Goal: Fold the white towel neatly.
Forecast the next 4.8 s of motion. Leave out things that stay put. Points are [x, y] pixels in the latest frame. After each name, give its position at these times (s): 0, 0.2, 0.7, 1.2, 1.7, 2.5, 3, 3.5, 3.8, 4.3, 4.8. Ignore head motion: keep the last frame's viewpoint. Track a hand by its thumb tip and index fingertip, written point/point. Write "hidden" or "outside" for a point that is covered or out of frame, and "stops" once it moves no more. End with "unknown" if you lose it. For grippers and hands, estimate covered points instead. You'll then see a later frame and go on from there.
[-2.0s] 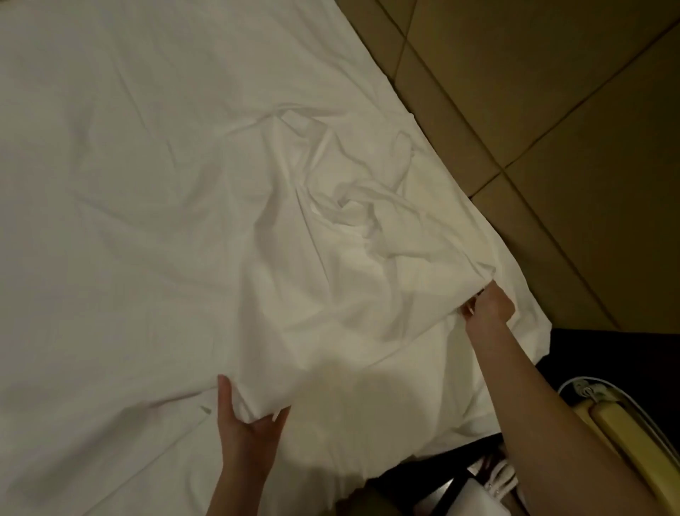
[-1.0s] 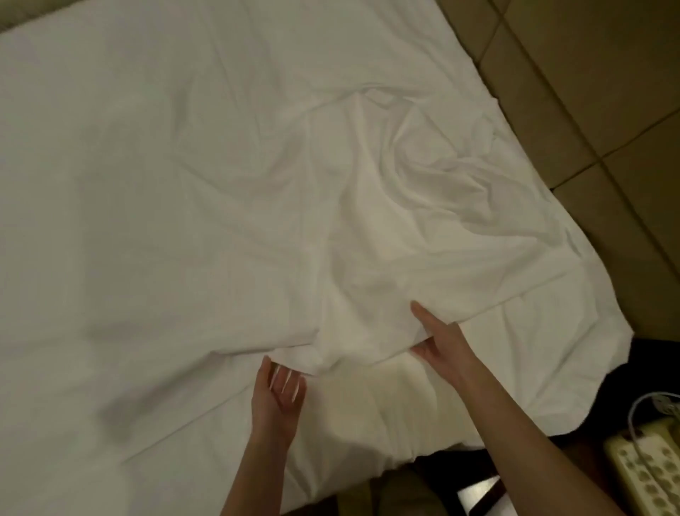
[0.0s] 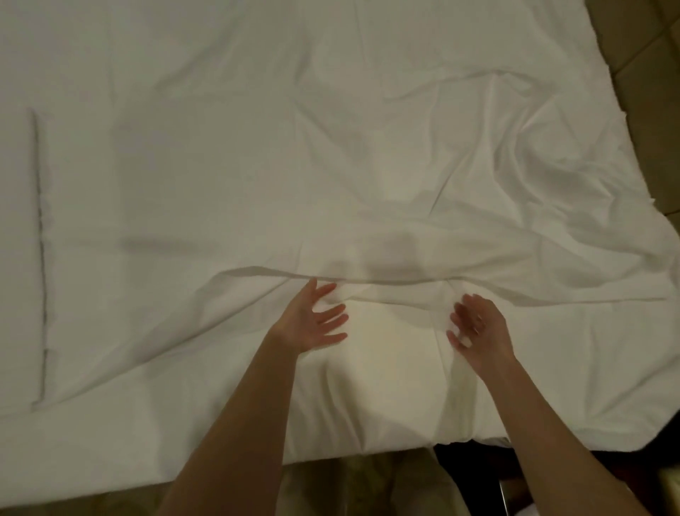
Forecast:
large white towel: [297, 191] [301, 194] [305, 215] [309, 221] [353, 224] [435, 160] [452, 169] [470, 171] [460, 168] [466, 165] [453, 151]
left hand: [320, 278]/[338, 288] [308, 266]/[326, 271] [314, 296]/[325, 298] [359, 347]/[361, 351] [494, 278]/[499, 281] [649, 174]/[634, 153] [573, 114]/[576, 120] [543, 48]/[533, 56] [543, 55]/[532, 57] [566, 76]/[562, 33] [614, 197]/[594, 199]
right hand: [467, 298]/[460, 299] [456, 276]/[441, 285] [482, 309]/[486, 309] [513, 300]/[519, 302] [593, 271]/[584, 271] [538, 243]/[539, 242] [643, 157]/[625, 170] [649, 53]/[650, 56] [619, 25]/[634, 26] [597, 121]/[628, 87] [621, 190]/[623, 186]

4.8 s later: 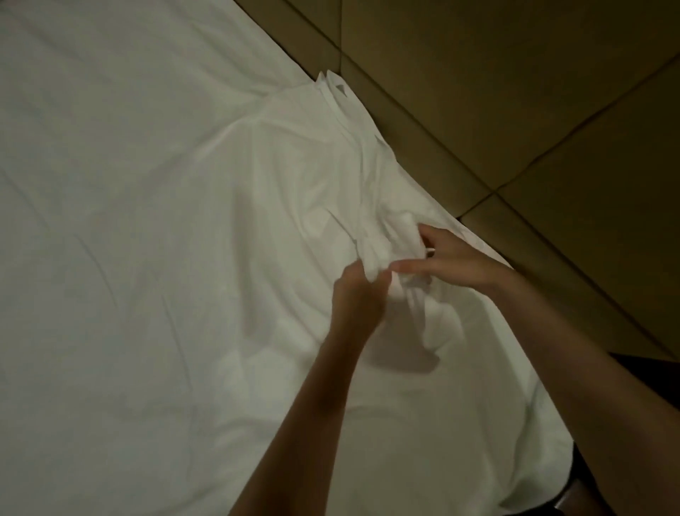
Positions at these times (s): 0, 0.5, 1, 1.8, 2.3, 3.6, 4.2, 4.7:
large white towel: [181, 330] [174, 378] [93, 471] outside outside outside outside outside
left hand: [389, 267]/[380, 265] [442, 326]/[441, 308] outside/[105, 493] outside outside outside outside outside
right hand: [389, 260]/[394, 243] [384, 255]/[381, 214] [324, 338]/[334, 294] outside outside outside outside outside

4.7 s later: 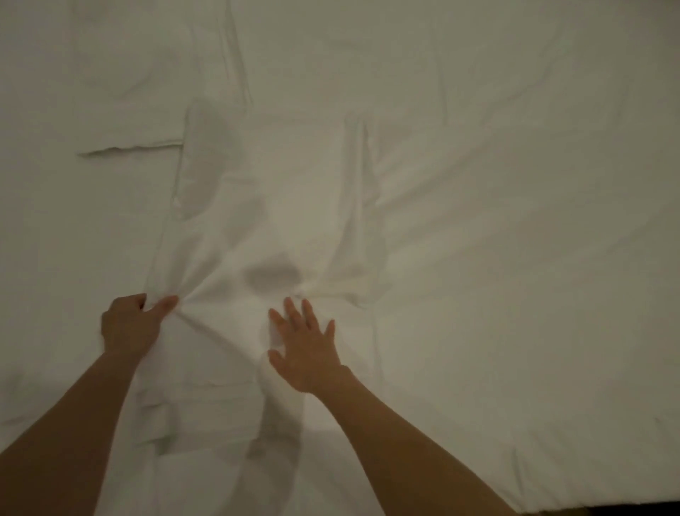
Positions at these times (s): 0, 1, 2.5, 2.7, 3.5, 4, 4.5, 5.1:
large white towel: [388, 271] [424, 246] [535, 270] [519, 270] [456, 264] [456, 253] [458, 257] [468, 251]
left hand: [176, 295]/[162, 311] [497, 308]/[495, 226] [425, 386]/[399, 380] [410, 312]/[385, 313] [391, 116]/[384, 112] [396, 109]/[390, 104] [386, 124]/[380, 117] [396, 180]/[390, 184]
right hand: [269, 347]/[274, 306] [430, 107]/[423, 118] [557, 356]/[554, 353] [553, 289]/[547, 292] [506, 134]/[507, 140] [516, 116]/[520, 122] [510, 123]/[508, 127] [514, 155]/[512, 162]

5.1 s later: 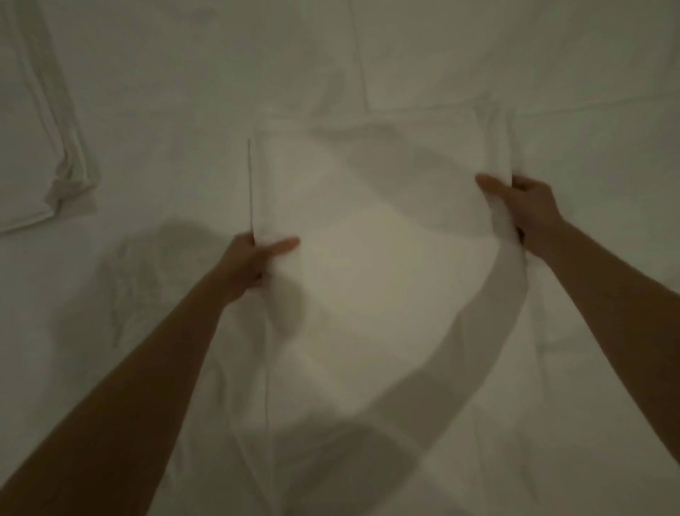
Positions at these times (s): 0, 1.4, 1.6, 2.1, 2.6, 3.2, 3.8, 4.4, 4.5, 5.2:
large white towel: [425, 298] [397, 368] [392, 362] [287, 356] [309, 363] [346, 428] [572, 412] [604, 372] [615, 379] [621, 374]
left hand: [296, 242]/[292, 245] [292, 384]/[288, 401] [288, 383]/[294, 381] [164, 389]/[164, 404] [159, 472]/[157, 463] [155, 494]/[148, 459] outside/[654, 515] [399, 460]/[370, 445] [410, 470]/[393, 454] outside
right hand: [475, 177]/[478, 181] [244, 307]/[277, 294] [256, 293]/[275, 291] [140, 299]/[158, 285] [217, 388]/[224, 342] [326, 428]/[358, 371] [596, 247]/[582, 229] [595, 451]/[582, 417] [610, 463]/[595, 428] outside/[622, 507]

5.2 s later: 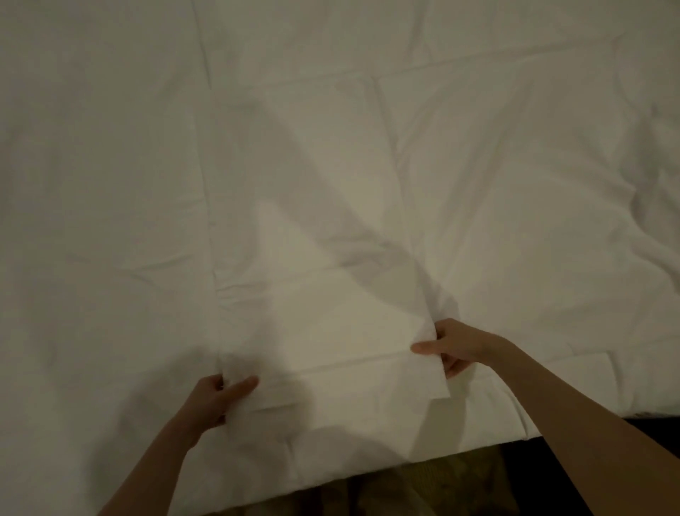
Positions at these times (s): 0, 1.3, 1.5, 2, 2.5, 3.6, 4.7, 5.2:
large white towel: [393, 239] [324, 194] [328, 198] [341, 221] [306, 241] [326, 259] [444, 262] [462, 219]
left hand: [258, 380]/[254, 384] [226, 145]/[222, 148] [229, 203]/[226, 208] [226, 219]/[220, 221] [186, 302]/[186, 303] [323, 362]/[332, 358] [618, 375]/[618, 395] [594, 213]/[603, 211]
right hand: [409, 349]/[414, 347] [344, 91]/[354, 96] [353, 138]/[361, 143] [369, 212]/[374, 213] [325, 253]/[335, 258] [418, 326]/[415, 329] [593, 285]/[609, 292] [608, 265]/[606, 274]

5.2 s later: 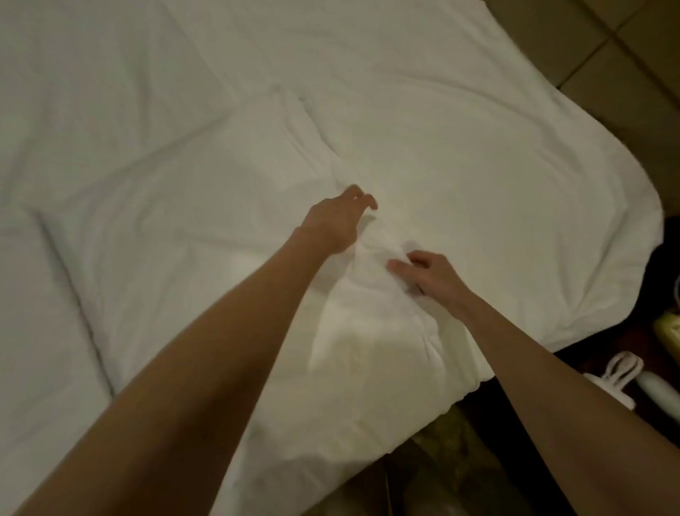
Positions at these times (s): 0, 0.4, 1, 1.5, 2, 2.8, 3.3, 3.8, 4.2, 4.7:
large white towel: [202, 293] [238, 278] [235, 300] [239, 296] [202, 289] [231, 278] [220, 326] [220, 326] [220, 326] [225, 323]
left hand: [355, 218]/[372, 208] [370, 228]/[370, 232] [360, 286]/[371, 273] [387, 273]/[383, 271] [330, 230]/[317, 195] [247, 115]/[230, 99] [239, 95]/[233, 78] [356, 256]/[341, 231] [117, 367]/[123, 349] outside
right hand: [390, 262]/[395, 269] [396, 283]/[390, 278] [399, 286]/[410, 307] [415, 328]/[415, 341] [403, 255]/[409, 252] [274, 97]/[288, 85] [269, 191]/[262, 165] [232, 249]/[216, 219] [283, 249]/[282, 224] [70, 446]/[65, 405]

